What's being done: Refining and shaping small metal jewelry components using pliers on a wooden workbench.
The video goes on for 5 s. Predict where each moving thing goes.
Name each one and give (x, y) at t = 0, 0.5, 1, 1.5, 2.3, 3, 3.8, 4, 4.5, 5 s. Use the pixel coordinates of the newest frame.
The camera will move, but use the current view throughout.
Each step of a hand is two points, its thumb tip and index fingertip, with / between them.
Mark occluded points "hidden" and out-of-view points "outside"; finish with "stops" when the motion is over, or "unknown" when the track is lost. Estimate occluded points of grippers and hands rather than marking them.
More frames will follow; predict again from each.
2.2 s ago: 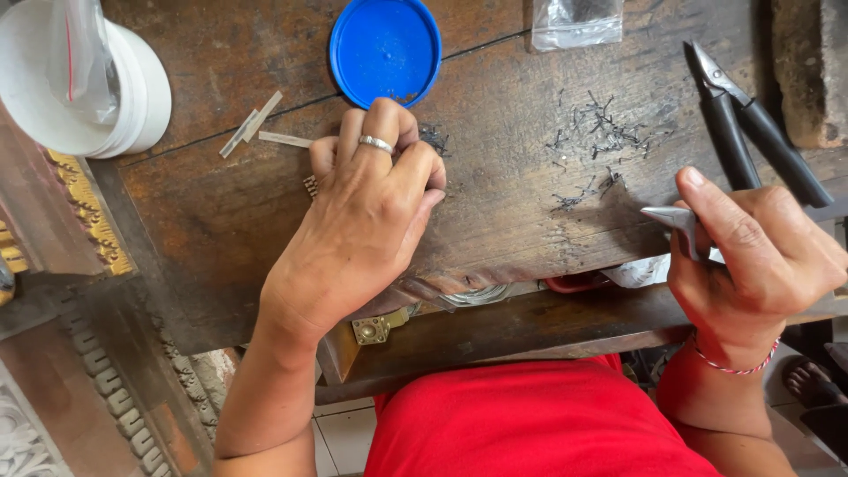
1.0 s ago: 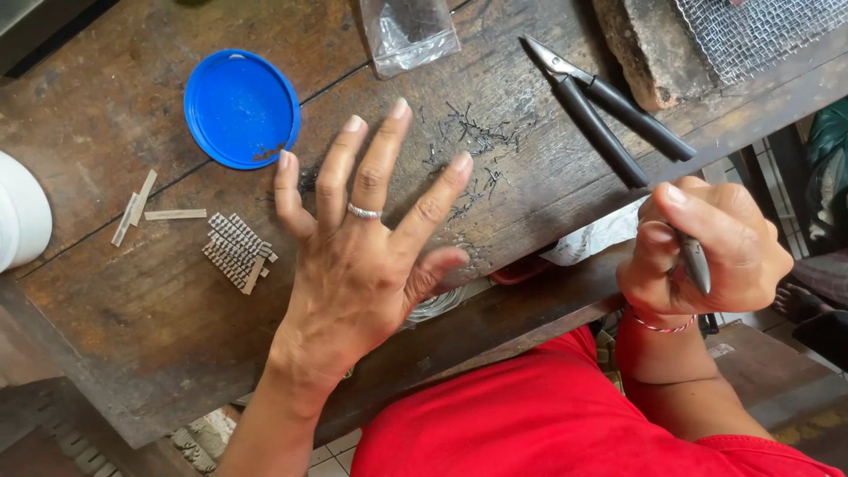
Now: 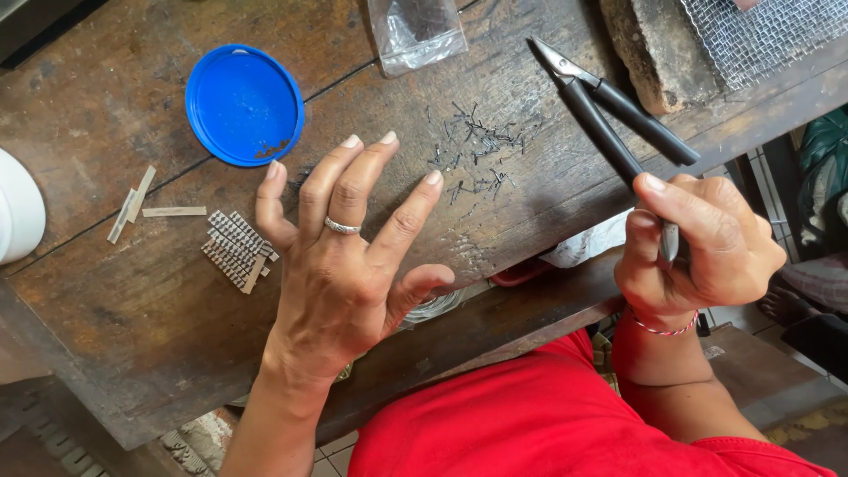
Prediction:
grey metal pliers: (669, 242) (657, 237) (653, 234) (647, 233) (647, 235) (597, 216) (465, 301) (466, 299) (458, 269) (472, 280)
left hand: (452, 278)/(435, 180) (470, 279)/(454, 195) (440, 268)/(413, 188) (464, 287)/(425, 219) (444, 205)/(444, 216) (413, 259)/(412, 265) (367, 309)/(360, 289) (373, 306)/(367, 291) (369, 295)/(369, 290) (386, 323)/(372, 304)
right hand: (649, 204)/(652, 175) (641, 192)/(641, 171) (636, 191)/(635, 168) (637, 183)/(628, 169) (635, 188)/(628, 169) (565, 196)/(564, 167) (478, 282)/(404, 264) (467, 290)/(405, 262) (471, 258)/(421, 230) (477, 275)/(417, 247)

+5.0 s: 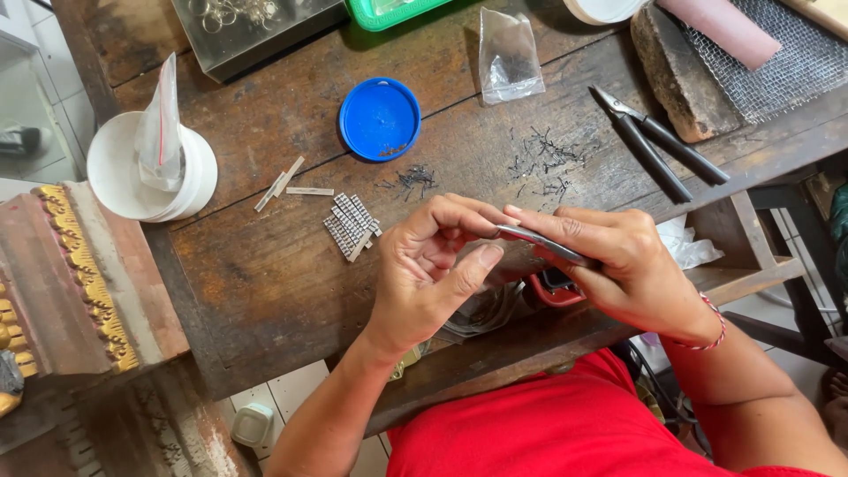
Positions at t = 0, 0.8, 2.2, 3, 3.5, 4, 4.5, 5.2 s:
grey metal pliers: (551, 246) (555, 263) (660, 200) (685, 262) (684, 261) (665, 255) (640, 245) (581, 213)
left hand: (495, 253)/(487, 236) (504, 266)/(483, 260) (400, 183)/(407, 181) (504, 238)/(529, 181) (512, 169)/(513, 160) (514, 171)/(516, 192) (502, 197)/(508, 176) (484, 206)/(475, 200)
right hand: (553, 247)/(511, 214) (535, 277)/(502, 236) (638, 177)/(650, 139) (671, 233)/(676, 214) (669, 233)/(674, 213) (660, 219)/(658, 205) (652, 220)/(634, 193) (573, 213)/(554, 176)

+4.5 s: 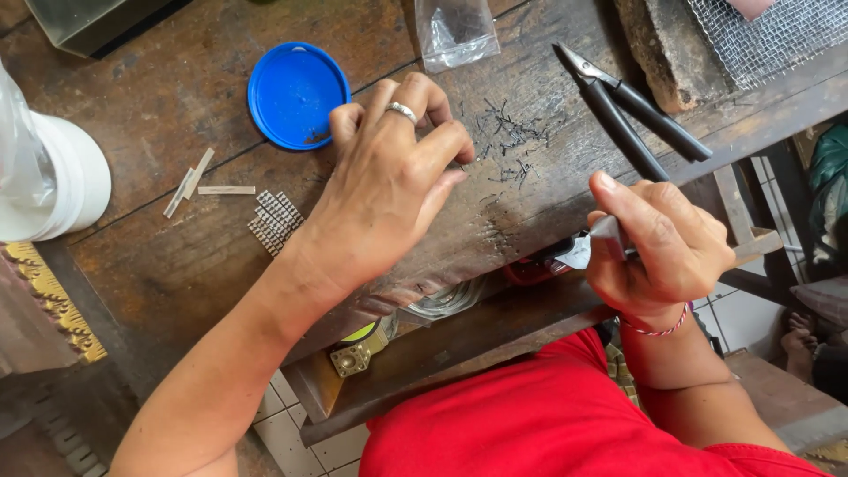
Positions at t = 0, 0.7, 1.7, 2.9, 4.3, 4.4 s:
grey metal pliers: (608, 238) (540, 210) (452, 193) (489, 178) (489, 228) (488, 229)
left hand: (454, 182)/(457, 162) (416, 217)/(404, 212) (378, 203)/(328, 180) (406, 191)/(386, 181) (412, 238)/(379, 218) (413, 237)/(377, 218)
right hand: (623, 208)/(602, 179) (531, 207)/(506, 166) (476, 189)/(433, 153) (517, 180)/(470, 138) (495, 227)/(438, 194) (495, 228)/(438, 195)

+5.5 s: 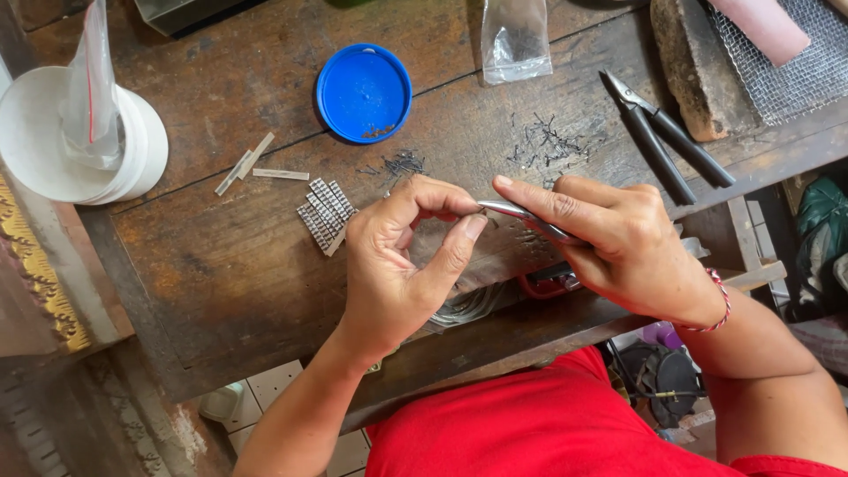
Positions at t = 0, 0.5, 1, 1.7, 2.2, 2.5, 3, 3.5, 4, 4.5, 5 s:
grey metal pliers: (535, 221) (524, 220) (536, 200) (593, 172) (578, 189) (546, 238) (537, 234) (534, 225) (527, 219) (533, 216) (524, 233)
left hand: (478, 219)/(471, 213) (474, 224)/(464, 210) (419, 188)/(422, 191) (509, 232)/(494, 228) (495, 206)/(493, 215) (451, 204)/(465, 206) (470, 213)/(471, 216) (487, 218)/(478, 209) (464, 206)/(446, 207) (455, 211)/(447, 209) (458, 234)/(457, 249)
right hand: (540, 218)/(504, 183) (537, 214)/(494, 183) (556, 191)/(515, 162) (621, 163)/(588, 129) (589, 185)/(560, 145) (539, 253)/(489, 204) (533, 247)/(485, 203) (552, 233)/(511, 185) (554, 234)/(514, 174) (556, 214)/(509, 177) (546, 232)/(495, 199)

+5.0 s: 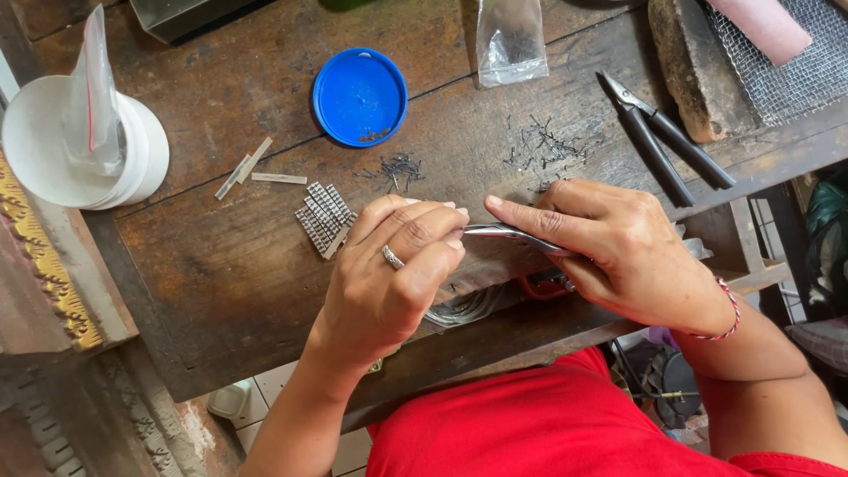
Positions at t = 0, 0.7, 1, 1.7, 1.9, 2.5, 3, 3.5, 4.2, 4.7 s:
grey metal pliers: (522, 236) (524, 234) (526, 228) (524, 228) (527, 227) (516, 219) (587, 188) (708, 160) (720, 154) (713, 147)
pile of small dark wire pieces: (545, 147) (545, 147) (545, 147) (545, 147) (545, 147) (545, 147) (545, 147) (545, 147) (571, 146) (563, 147)
left hand: (454, 238)/(451, 253) (460, 231)/(422, 195) (457, 231)/(426, 188) (464, 222)/(445, 215) (466, 224)/(443, 209) (457, 212)/(452, 225) (376, 170)/(379, 172) (483, 230)/(506, 175) (543, 280)/(594, 173) (534, 287)/(568, 180)
right hand: (545, 234)/(492, 202) (562, 231)/(505, 202) (555, 224)/(503, 193) (550, 228)/(496, 195) (569, 230)/(506, 197) (556, 206)/(502, 192) (593, 164)/(574, 145) (701, 136)/(717, 94) (716, 123)/(731, 89) (710, 124)/(724, 91)

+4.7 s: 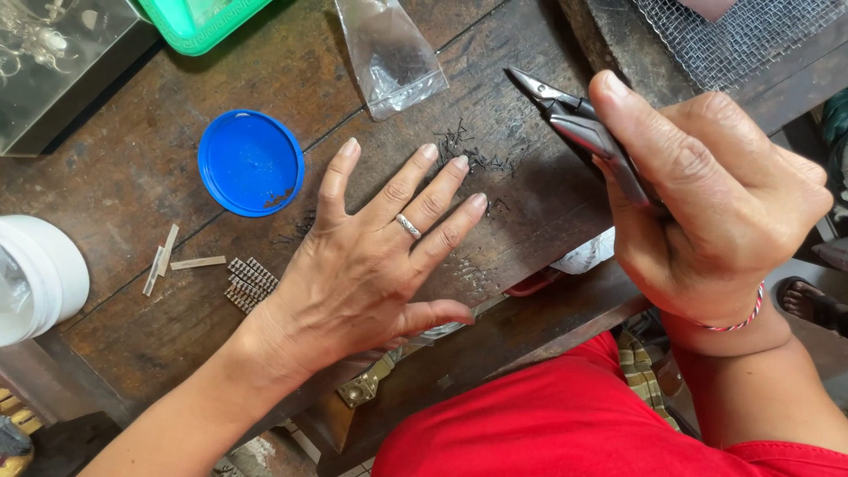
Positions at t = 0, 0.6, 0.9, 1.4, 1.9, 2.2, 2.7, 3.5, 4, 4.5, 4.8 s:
grey metal pliers: (612, 155) (611, 164) (601, 166) (594, 165) (587, 162) (581, 161) (577, 162) (553, 155) (452, 273) (444, 260) (460, 265)
left hand: (471, 318)/(480, 201) (512, 307)/(531, 174) (486, 280)/(465, 170) (461, 253)/(424, 140) (465, 255)/(444, 154) (471, 276)/(482, 183) (440, 157)/(437, 137) (391, 174)/(380, 185) (349, 303)/(307, 306) (367, 284)/(329, 280) (384, 296)/(376, 289)
right hand: (605, 127)/(609, 88) (611, 133)/(603, 94) (603, 144)/(602, 99) (607, 142)/(594, 99) (592, 137)/(584, 100) (583, 138)/(576, 100) (582, 138)/(569, 102) (597, 146)/(545, 104) (457, 268)/(403, 233) (458, 248)/(413, 230) (463, 265)/(417, 228)

